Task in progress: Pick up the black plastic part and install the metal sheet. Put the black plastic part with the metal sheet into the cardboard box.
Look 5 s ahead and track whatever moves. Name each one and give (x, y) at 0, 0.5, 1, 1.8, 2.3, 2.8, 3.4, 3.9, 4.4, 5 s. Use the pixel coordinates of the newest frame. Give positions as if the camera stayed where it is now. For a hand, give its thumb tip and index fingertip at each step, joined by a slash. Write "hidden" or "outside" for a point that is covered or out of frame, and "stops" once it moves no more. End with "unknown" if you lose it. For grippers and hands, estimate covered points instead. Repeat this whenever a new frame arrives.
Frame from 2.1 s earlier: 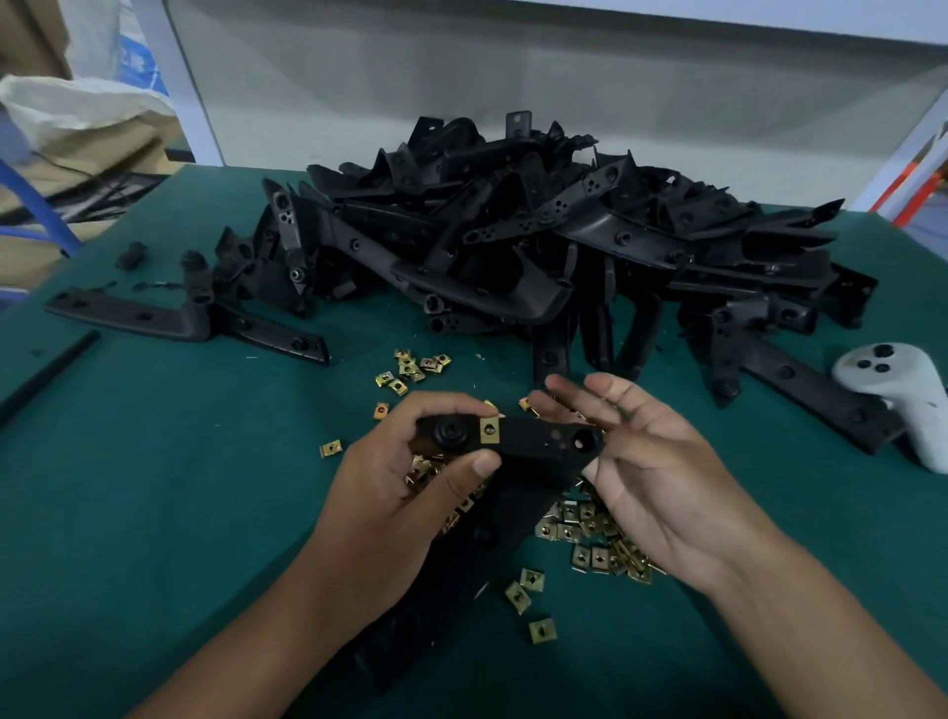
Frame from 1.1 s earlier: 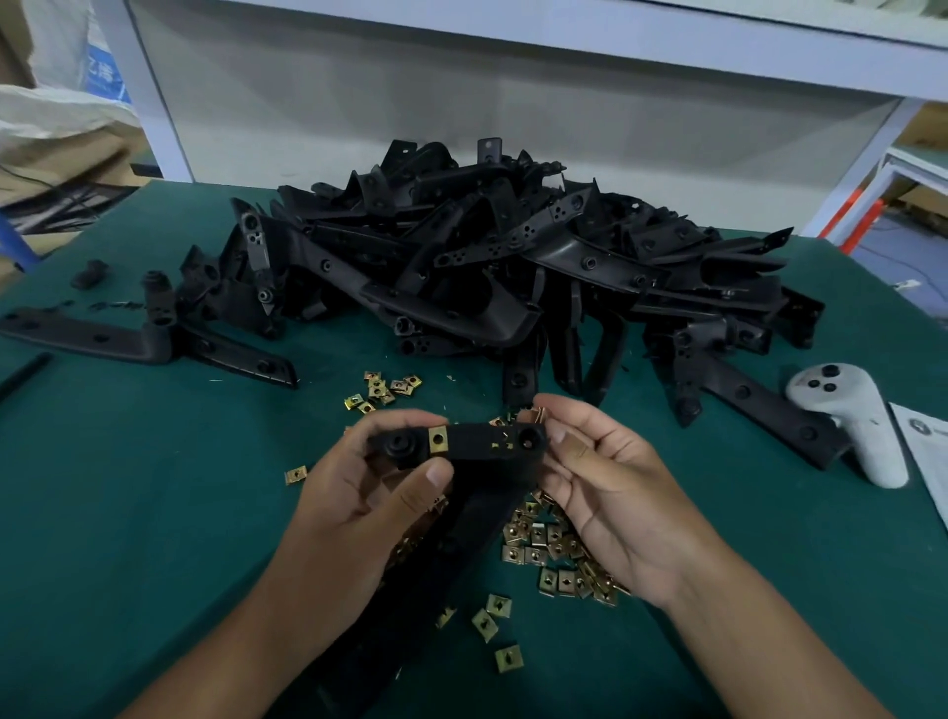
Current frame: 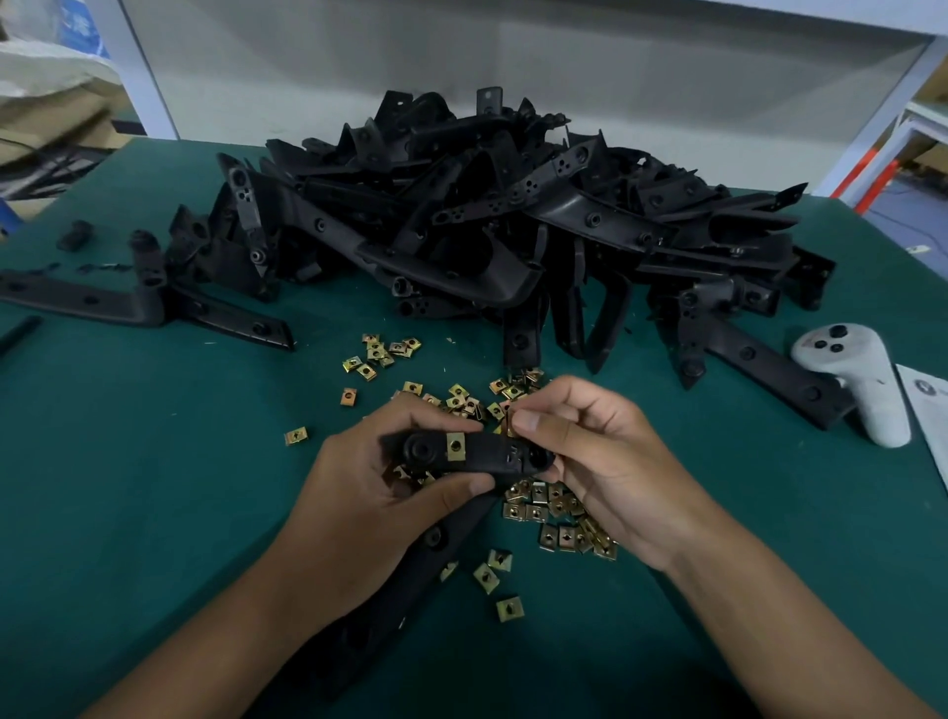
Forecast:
black angled plastic part: (440, 531) (433, 534) (440, 537) (446, 521) (471, 526) (705, 712) outside hidden hidden hidden
small brass metal clip: (511, 422) (510, 430) (517, 435) (505, 439) (525, 440) (863, 599) hidden hidden hidden hidden
left hand: (483, 478)/(474, 430) (489, 477)/(476, 431) (491, 477)/(477, 431) (477, 462)/(465, 415) (469, 474)/(462, 432) (756, 617)/(741, 516) unknown
right hand: (512, 425)/(512, 420) (508, 425)/(515, 427) (524, 418)/(524, 428) (477, 492)/(503, 429) (500, 468)/(529, 425) (862, 665)/(840, 558) unknown

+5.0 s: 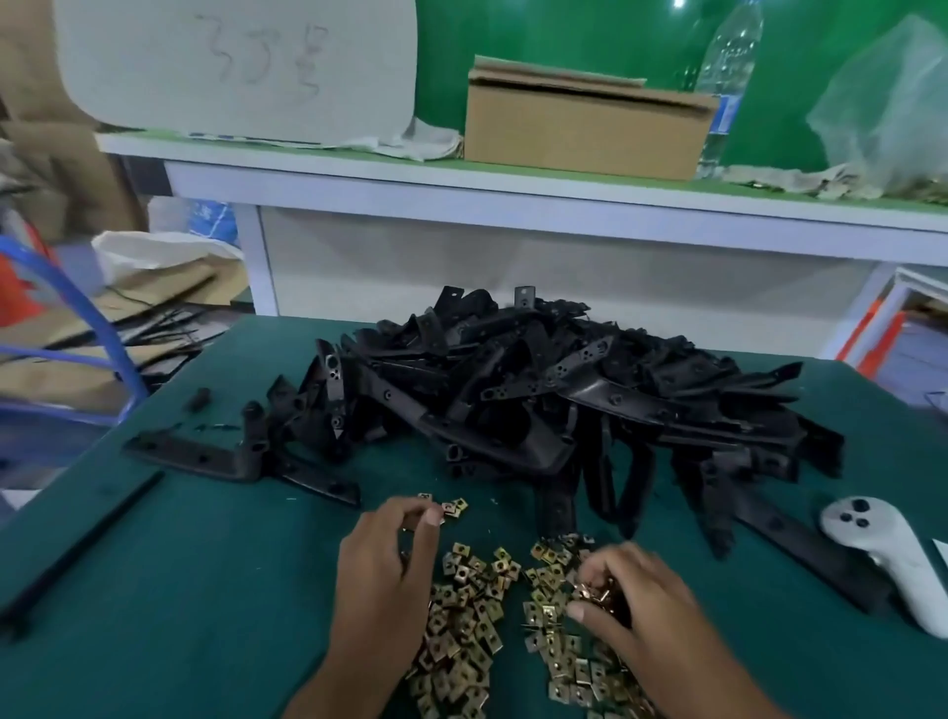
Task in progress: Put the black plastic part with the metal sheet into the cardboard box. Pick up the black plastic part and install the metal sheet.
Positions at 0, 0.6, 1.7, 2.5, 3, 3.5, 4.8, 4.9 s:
black angled plastic part: (521, 455) (524, 428) (439, 565) (508, 641) (525, 682) outside outside outside
small brass metal clip: hidden hidden (641, 529) (608, 561) (583, 585) (550, 619) stops
left hand: (430, 510)/(444, 512) (534, 461)/(522, 414) (443, 548)/(421, 510) (511, 616)/(506, 590) (534, 653)/(511, 596) (550, 672)/(547, 649) (550, 665)/(552, 636) (549, 662)/(549, 634)
right hand: (562, 601)/(579, 589) (590, 594)/(582, 555) (640, 538)/(629, 512) (551, 612)/(551, 610) (587, 571)/(575, 585) (560, 613)/(549, 609) stops

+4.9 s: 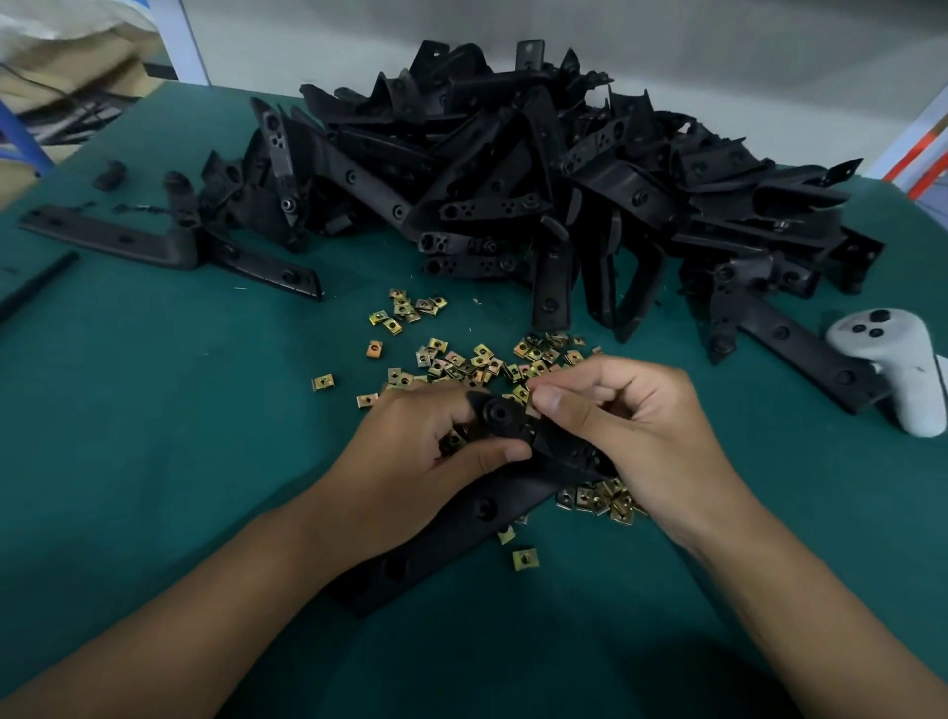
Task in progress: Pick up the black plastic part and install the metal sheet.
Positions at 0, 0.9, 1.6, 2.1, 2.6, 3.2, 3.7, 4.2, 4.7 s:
black angled plastic part: (489, 501) (491, 479) (482, 419) (501, 479) (498, 486) (494, 480) (486, 469) (479, 464) (520, 464)
small brass metal clip: (532, 400) (514, 402) (454, 332) (498, 404) (498, 405) (494, 399) (482, 390) (477, 381) (506, 375)
small brass metal clip: hidden hidden (578, 353) (579, 363) (558, 375) (549, 395) (543, 395) (537, 391) (569, 376)
left hand: (527, 436)/(528, 414) (520, 423)/(520, 385) (458, 350)/(455, 314) (531, 440)/(511, 398) (529, 444)/(506, 385) (527, 432)/(491, 381) (514, 424)/(485, 374) (509, 410)/(472, 349) (517, 404)/(498, 366)
right hand: (543, 392)/(532, 385) (550, 418)/(546, 382) (577, 362)/(574, 348) (592, 356)/(565, 367) (563, 376)/(551, 355) (565, 384)/(548, 383) (555, 398)/(538, 380) (533, 425)/(530, 372) (570, 399)/(568, 356)

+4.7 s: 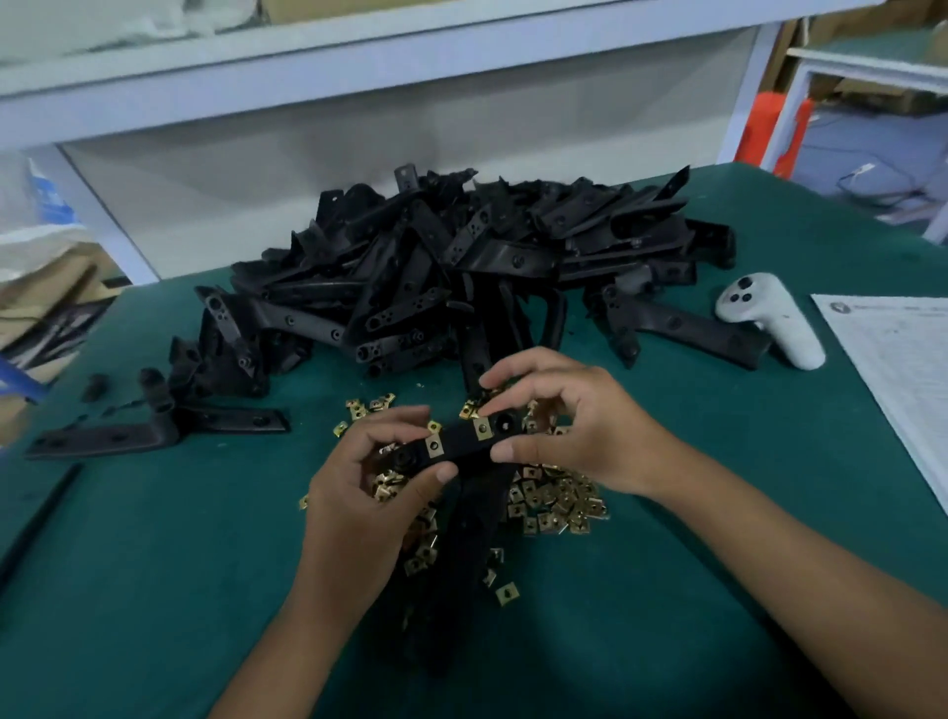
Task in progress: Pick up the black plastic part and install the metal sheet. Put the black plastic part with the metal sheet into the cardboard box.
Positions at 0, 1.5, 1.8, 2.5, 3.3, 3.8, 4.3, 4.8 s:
black angled plastic part: (474, 344) (474, 344) (474, 344) (472, 298) (392, 421) (427, 452) (439, 492) (413, 514)
left hand: (450, 465)/(425, 440) (612, 421)/(618, 438) (324, 406)/(382, 430) (313, 406)/(364, 436) (354, 409)/(368, 410) (408, 437)/(375, 399) (438, 474)/(423, 431) (428, 473)/(425, 437)

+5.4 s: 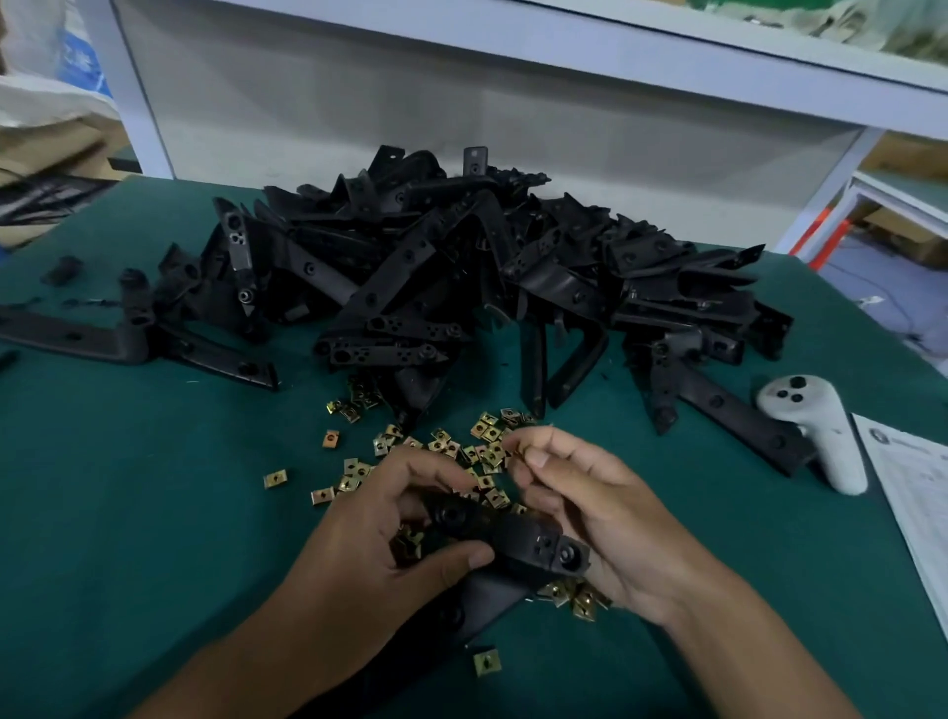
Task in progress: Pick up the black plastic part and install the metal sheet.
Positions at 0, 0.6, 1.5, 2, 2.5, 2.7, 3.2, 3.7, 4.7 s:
black angled plastic part: (467, 600) (460, 607) (454, 589) (449, 576) (450, 564) (446, 559) (447, 563) (449, 570) (442, 562)
small brass metal clip: (521, 451) (496, 488) (484, 491) (470, 491) (457, 484) (451, 475) (449, 483) (452, 491) (444, 483)
small brass metal clip: hidden hidden hidden hidden (533, 453) (528, 448) (527, 461) (513, 478) (504, 487)
left hand: (502, 558)/(472, 494) (489, 562)/(487, 498) (486, 540)/(461, 471) (467, 520)/(467, 453) (464, 506)/(461, 468) (451, 505)/(453, 464) (465, 521)/(460, 464) (469, 525)/(461, 476) (463, 515)/(452, 468)
right hand: (523, 462)/(496, 452) (501, 480)/(488, 471) (515, 475)/(477, 460) (529, 483)/(481, 448) (542, 466)/(526, 405) (540, 455)/(528, 410) (532, 460)/(527, 414) (523, 470)/(519, 434) (523, 468)/(513, 458)

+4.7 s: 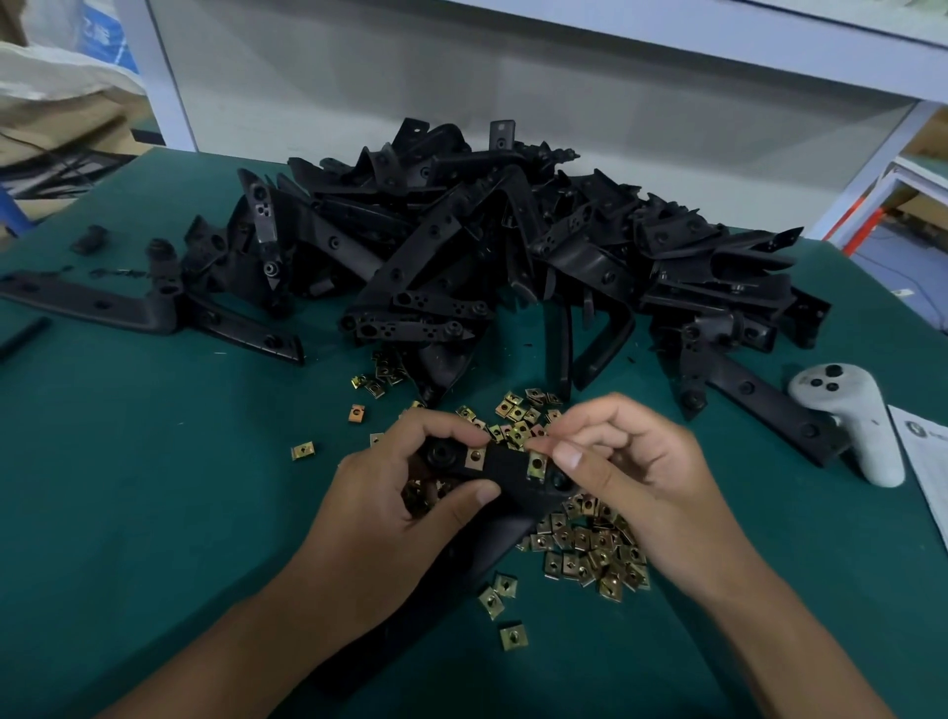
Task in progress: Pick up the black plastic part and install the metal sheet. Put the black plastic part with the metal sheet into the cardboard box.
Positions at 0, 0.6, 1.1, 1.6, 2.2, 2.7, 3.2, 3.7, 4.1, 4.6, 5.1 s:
black angled plastic part: (472, 537) (463, 523) (506, 538) outside outside hidden hidden hidden hidden hidden hidden
black angled plastic part: (594, 270) (594, 270) (594, 270) (594, 270) (594, 270) (594, 270) (597, 270) (569, 324) (457, 413) (455, 443) (474, 471)
small brass metal clip: (476, 458) (462, 438) (479, 450) outside hidden hidden hidden hidden hidden hidden hidden
small brass metal clip: (538, 464) (524, 441) (548, 445) outside hidden hidden hidden hidden hidden hidden hidden
left hand: (495, 491)/(484, 443) (481, 470)/(451, 418) (492, 488)/(487, 450) outside outside unknown
right hand: (558, 445)/(547, 435) (527, 476)/(527, 429) (554, 463)/(549, 429) outside outside (750, 517)/(758, 511) (604, 286)/(604, 232) (572, 352)/(535, 330) (488, 502)/(477, 432) (514, 467)/(512, 469) (576, 394)/(562, 408)

